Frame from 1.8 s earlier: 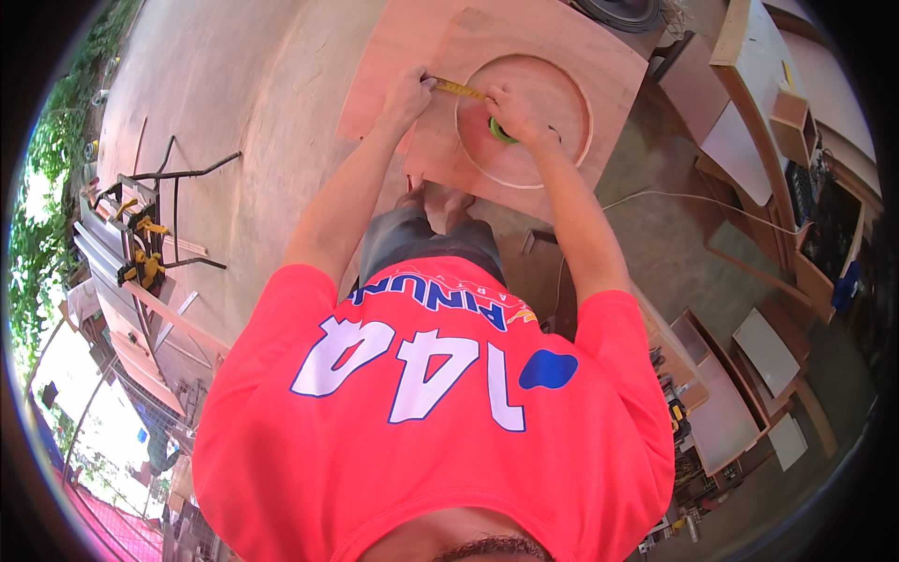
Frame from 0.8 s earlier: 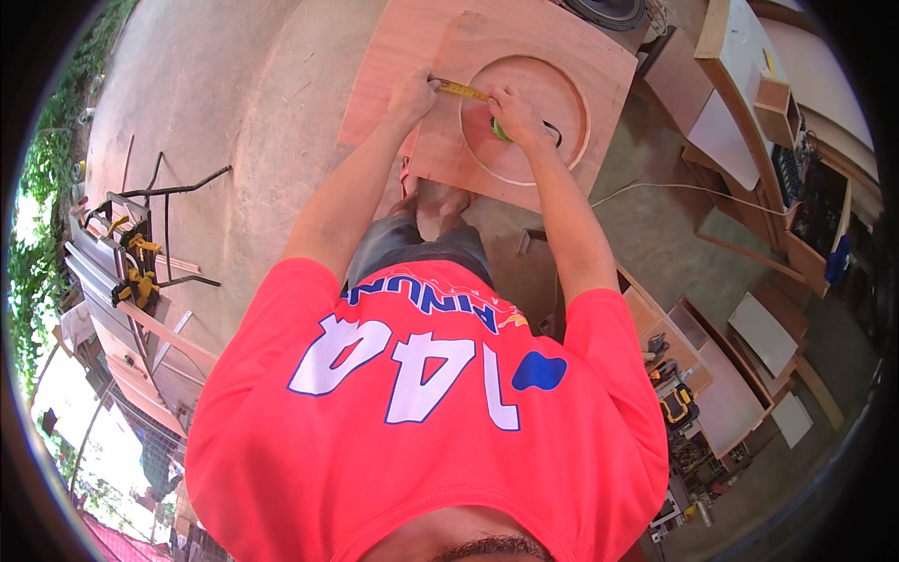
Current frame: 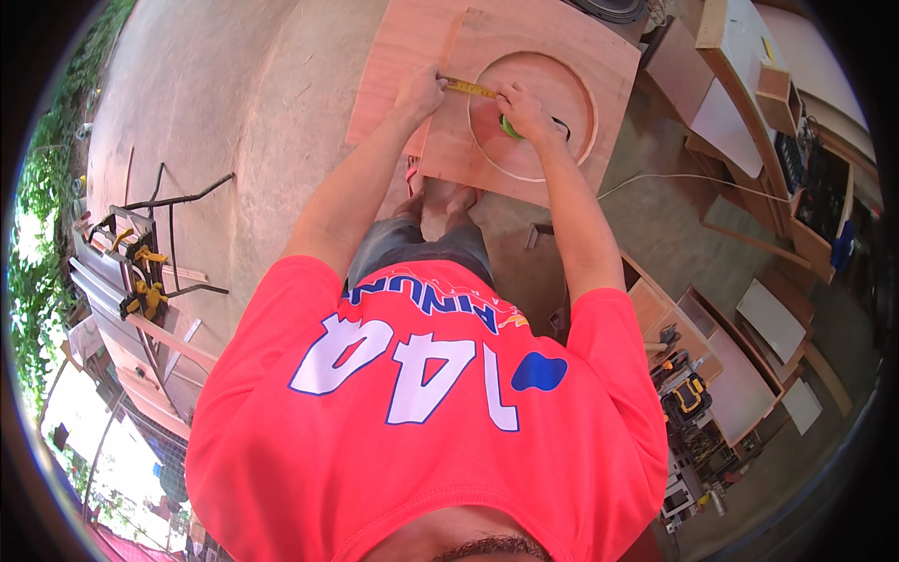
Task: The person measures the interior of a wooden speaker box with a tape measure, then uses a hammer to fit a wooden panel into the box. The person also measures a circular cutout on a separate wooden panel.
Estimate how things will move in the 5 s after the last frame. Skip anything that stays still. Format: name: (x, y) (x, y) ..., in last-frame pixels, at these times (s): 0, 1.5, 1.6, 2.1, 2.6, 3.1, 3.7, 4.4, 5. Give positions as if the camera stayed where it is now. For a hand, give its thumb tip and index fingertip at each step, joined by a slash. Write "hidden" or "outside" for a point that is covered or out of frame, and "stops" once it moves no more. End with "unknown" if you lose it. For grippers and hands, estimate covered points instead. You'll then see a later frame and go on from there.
green tape measure: (513, 125) (530, 118) (528, 116) (530, 114) (529, 113) (534, 112) (569, 258) hidden hidden
left hand: (445, 82)/(437, 82) (543, 122)/(534, 101) (541, 120)/(532, 99) (542, 117)/(533, 96) (540, 115)/(531, 96) (537, 123)/(538, 106) (534, 244)/(552, 225) (461, 161)/(436, 139) (465, 166)/(443, 145)
right hand: (499, 98)/(498, 93) (555, 135)/(545, 137) (553, 134)/(544, 136) (554, 133)/(548, 134) (552, 131)/(544, 134) (557, 126)/(545, 133) (586, 253)/(577, 254) (695, 275)/(704, 288) (689, 203)/(699, 206)

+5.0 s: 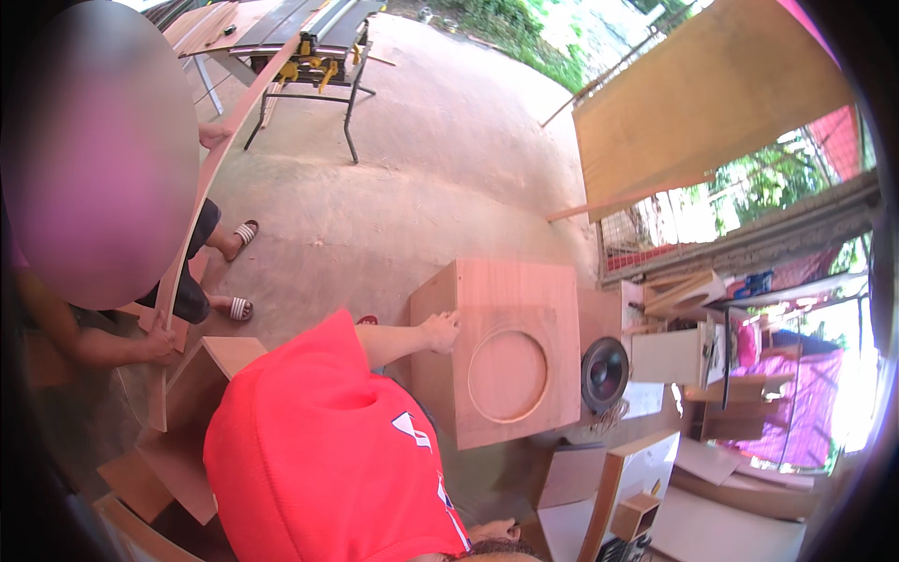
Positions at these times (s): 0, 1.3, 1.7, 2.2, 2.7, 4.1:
left hand: (449, 350)/(456, 330) (326, 346)/(320, 350) (323, 384)/(321, 387) (281, 387)/(284, 390) stops
right hand: (513, 522)/(516, 531) (478, 276)/(486, 273) (460, 256)/(469, 256) (463, 293)/(479, 293) (469, 306)/(484, 307) (458, 306)/(472, 304)

